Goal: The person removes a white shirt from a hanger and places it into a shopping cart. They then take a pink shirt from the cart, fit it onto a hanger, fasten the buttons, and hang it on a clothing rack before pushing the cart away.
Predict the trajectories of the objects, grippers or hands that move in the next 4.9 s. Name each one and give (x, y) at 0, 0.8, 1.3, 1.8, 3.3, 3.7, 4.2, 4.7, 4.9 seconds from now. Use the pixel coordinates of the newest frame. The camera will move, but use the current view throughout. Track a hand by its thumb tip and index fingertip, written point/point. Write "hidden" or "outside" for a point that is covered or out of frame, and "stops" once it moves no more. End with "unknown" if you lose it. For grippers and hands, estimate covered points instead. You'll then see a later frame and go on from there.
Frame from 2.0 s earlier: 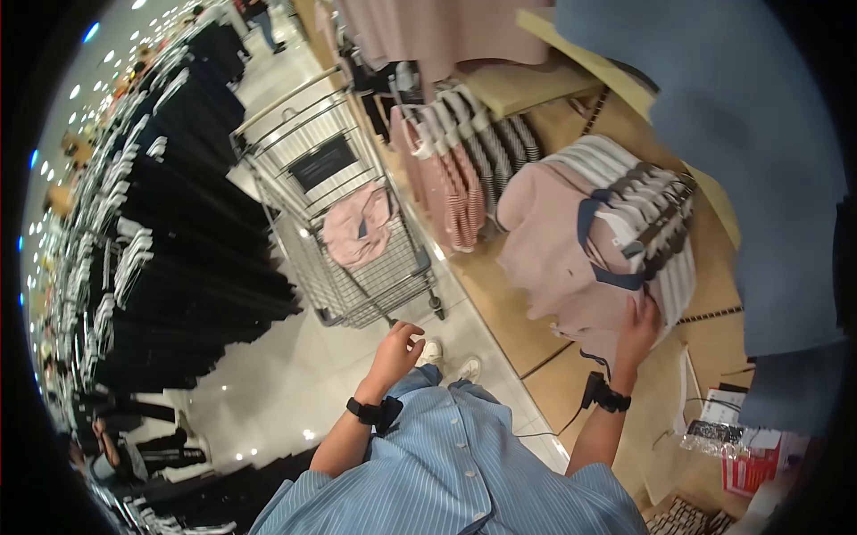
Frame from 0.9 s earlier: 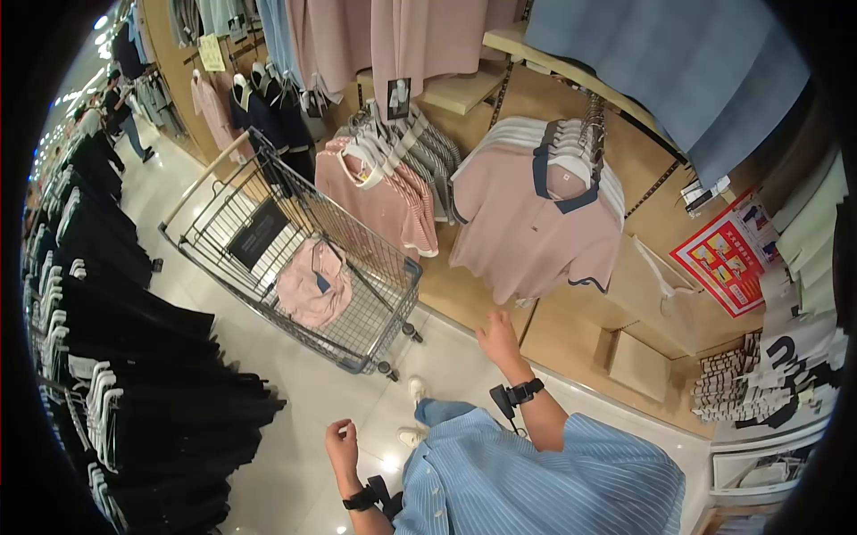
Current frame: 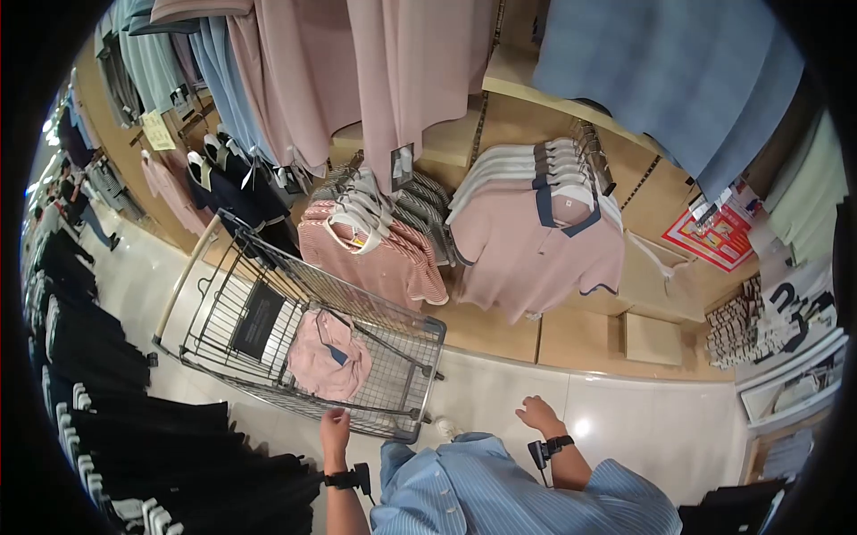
metal shopping cart: (305, 334) (319, 335) (329, 345) (328, 346) (309, 344) stops
pink polo shirt with navy collar: (329, 356) (329, 356) (329, 356) (329, 356) (329, 356) (327, 350) (330, 358) (326, 348) (311, 343)
left hand: (348, 414)/(343, 412) (395, 415)/(387, 424) (422, 421)/(408, 430) (422, 422)/(408, 430) (341, 376)/(333, 380) (353, 365)/(343, 349) (349, 370)/(345, 368) (288, 332)/(287, 335) (251, 319)/(247, 326)
right hand: (515, 413)/(523, 407) (574, 356)/(583, 349) (594, 222)/(604, 202) (588, 209)/(595, 204) (526, 469)/(529, 473) (515, 521)/(515, 525) outside (513, 521)/(512, 522) (525, 506)/(525, 508)

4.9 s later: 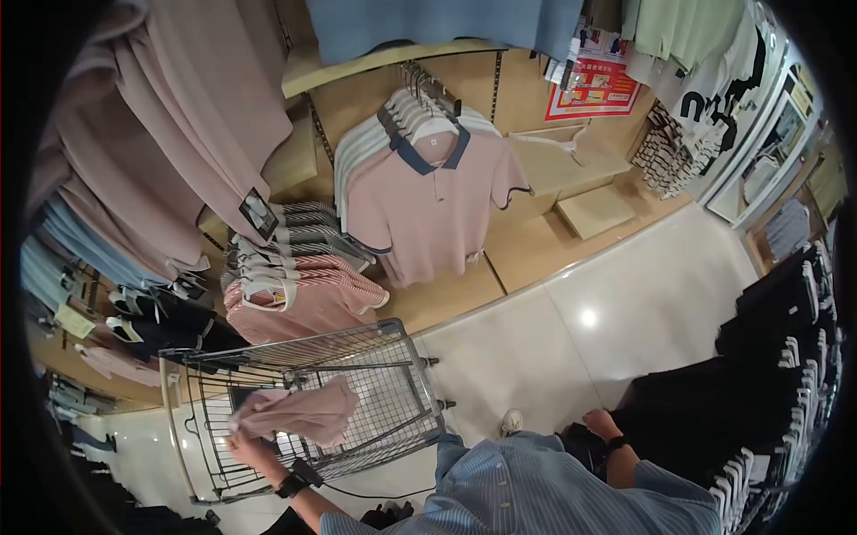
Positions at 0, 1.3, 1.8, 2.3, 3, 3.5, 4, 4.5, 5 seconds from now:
pink polo shirt with navy collar: (301, 412) (637, 278) (569, 258) (515, 266) (523, 294) (520, 262) (541, 226) (565, 223) (575, 232)
left hand: (239, 428)/(240, 436) (655, 243)/(637, 246) (565, 224)/(548, 232) (533, 257)/(534, 274) (516, 276)/(513, 293) (532, 246)/(522, 249) (547, 220)/(522, 200) (553, 217)/(544, 204) (570, 204)/(564, 200)
right hand: (583, 421)/(584, 422) (665, 315)/(661, 309) (588, 224)/(572, 207) (437, 93)/(433, 87) (444, 86)/(440, 84) (538, 235)/(520, 219) (573, 179)/(566, 171) (597, 179)/(588, 169) (599, 196)/(594, 195)

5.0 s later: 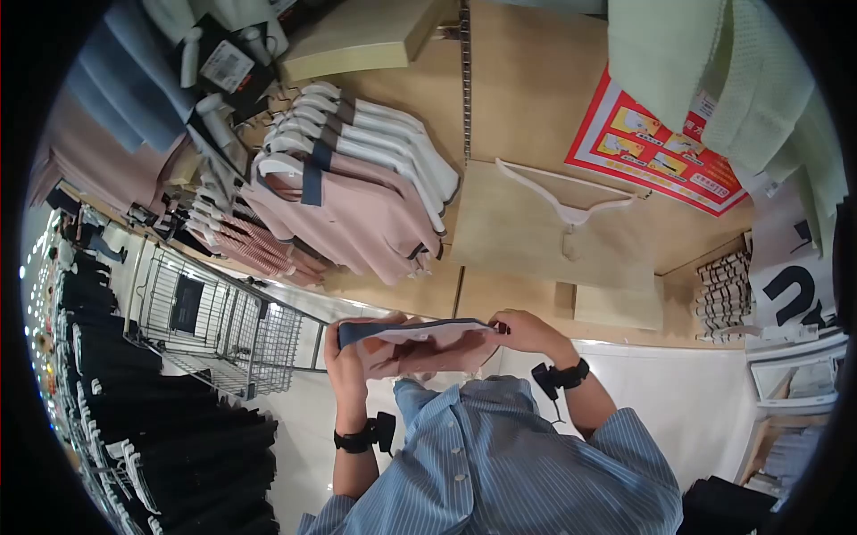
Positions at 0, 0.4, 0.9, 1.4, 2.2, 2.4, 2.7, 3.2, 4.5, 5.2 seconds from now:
pink polo shirt with navy collar: (422, 348) (393, 371) (381, 374) (379, 354) (393, 335) (419, 354) (416, 361) (412, 355) (387, 365) (286, 302)
white plastic hanger: (572, 214) (567, 212) (560, 241) (550, 269) (490, 342) (477, 356) (440, 325) (468, 363) (344, 365) (256, 241)
left hand: (354, 331)/(354, 320) (370, 365)/(363, 347) (344, 364)/(336, 349) (337, 342)/(334, 326) (455, 375)/(432, 327) (443, 366)/(422, 324) (420, 346)/(398, 330) (440, 373)/(419, 358) (339, 365)/(316, 339) (249, 274)/(233, 260)
right hand: (498, 328)/(498, 320) (579, 230)/(576, 205) (577, 251)/(573, 242) (555, 291)/(563, 286) (467, 353)/(474, 318) (469, 369)/(476, 339) (486, 327)/(499, 305) (448, 333)/(455, 298) (486, 327)/(476, 304) (321, 260)/(320, 242)

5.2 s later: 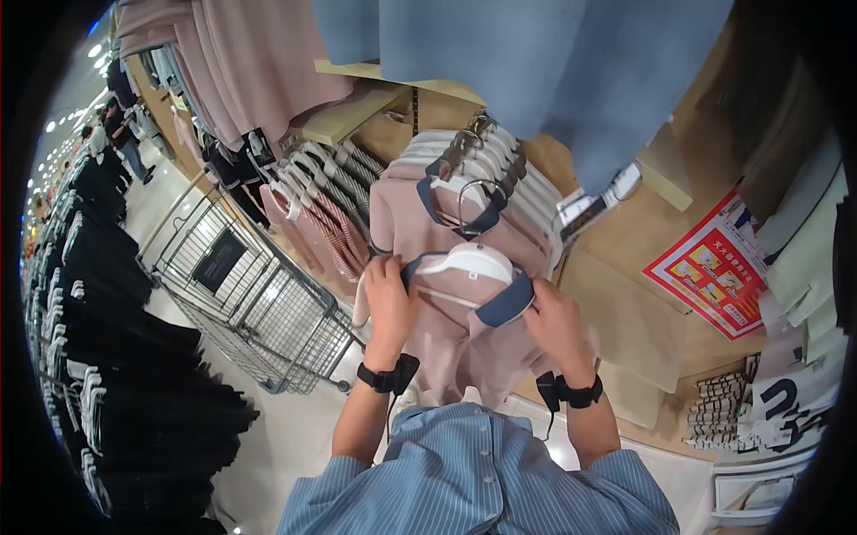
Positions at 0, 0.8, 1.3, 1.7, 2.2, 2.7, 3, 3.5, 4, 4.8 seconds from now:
pink polo shirt with navy collar: (462, 328) (430, 262) (427, 271) (428, 286) (438, 293) (436, 289) (433, 288) (433, 287) (435, 289) (431, 280)
white plastic hanger: (469, 261) (447, 223) (452, 230) (460, 232) stops
left hand: (408, 283)/(397, 260) (400, 257)/(393, 251) (412, 270)/(407, 263) (415, 302)/(395, 288) (419, 326)/(419, 325) (423, 334)/(425, 328) (423, 333)/(425, 327) (420, 330)/(422, 325) (424, 331)/(422, 330) (430, 307)/(410, 299)
right hand: (525, 303)/(530, 287) (478, 293)/(499, 278) (434, 296)/(450, 298) (435, 321)/(445, 319) (439, 326)/(439, 327) (438, 326)/(434, 335) (436, 325)/(433, 331) stops

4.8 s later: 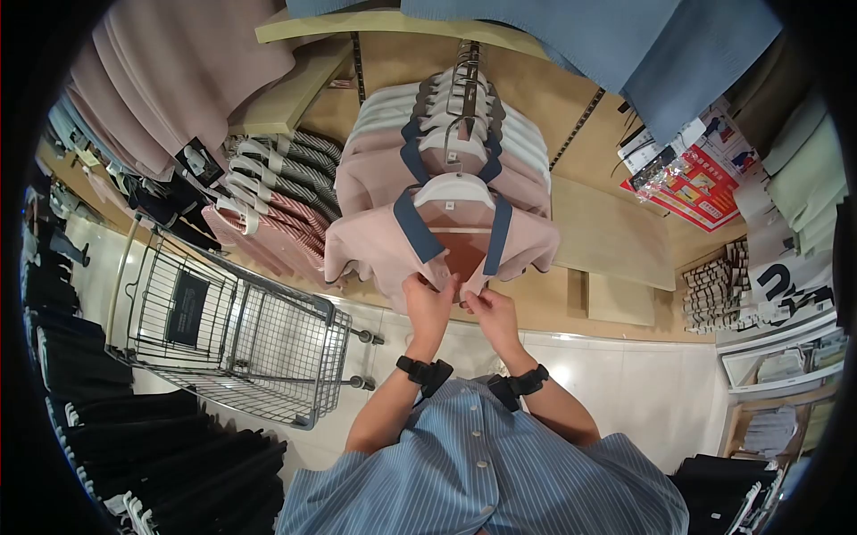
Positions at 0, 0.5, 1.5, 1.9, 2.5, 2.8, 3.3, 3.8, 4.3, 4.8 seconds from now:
left hand: (451, 279)/(426, 277) (459, 277)/(459, 268) (462, 291)/(461, 282) (462, 293)/(455, 287) (472, 256)/(468, 250) (473, 254)/(470, 249) (475, 252)/(473, 248) (476, 254)/(473, 251) (448, 312)/(446, 292) (365, 388)/(364, 387)
right hand: (468, 295)/(465, 297) (468, 285)/(472, 288) (469, 284)/(471, 283) (494, 267)/(498, 261) (492, 272)/(496, 266) (484, 272)/(487, 262) (486, 268)/(489, 258) (482, 270)/(483, 258) (497, 316)/(500, 304) (512, 343)/(514, 337)

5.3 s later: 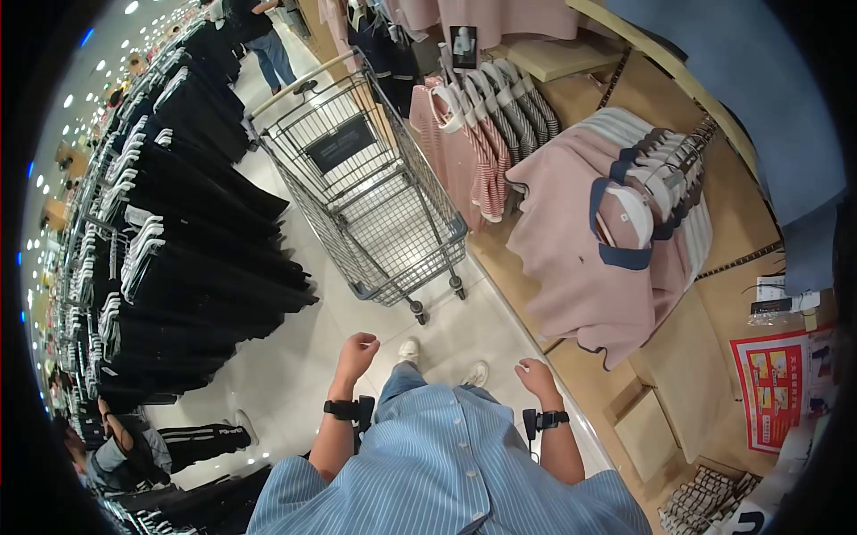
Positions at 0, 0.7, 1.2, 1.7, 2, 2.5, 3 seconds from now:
metal shopping cart: (368, 187) (358, 184) (362, 200) (366, 265) (370, 303) (380, 344) (420, 384)
left hand: (379, 343)/(375, 339) (358, 298)/(365, 288) (376, 327)/(383, 314) (379, 370)/(393, 347) (269, 256)/(254, 237) (253, 258)/(253, 250) (300, 298)/(299, 288)
right hand: (516, 367)/(522, 362) (442, 409)/(450, 411) (412, 435)/(419, 436) (407, 409)/(425, 414) (416, 428)/(422, 434) (439, 472)/(434, 473) (388, 446)/(382, 442)

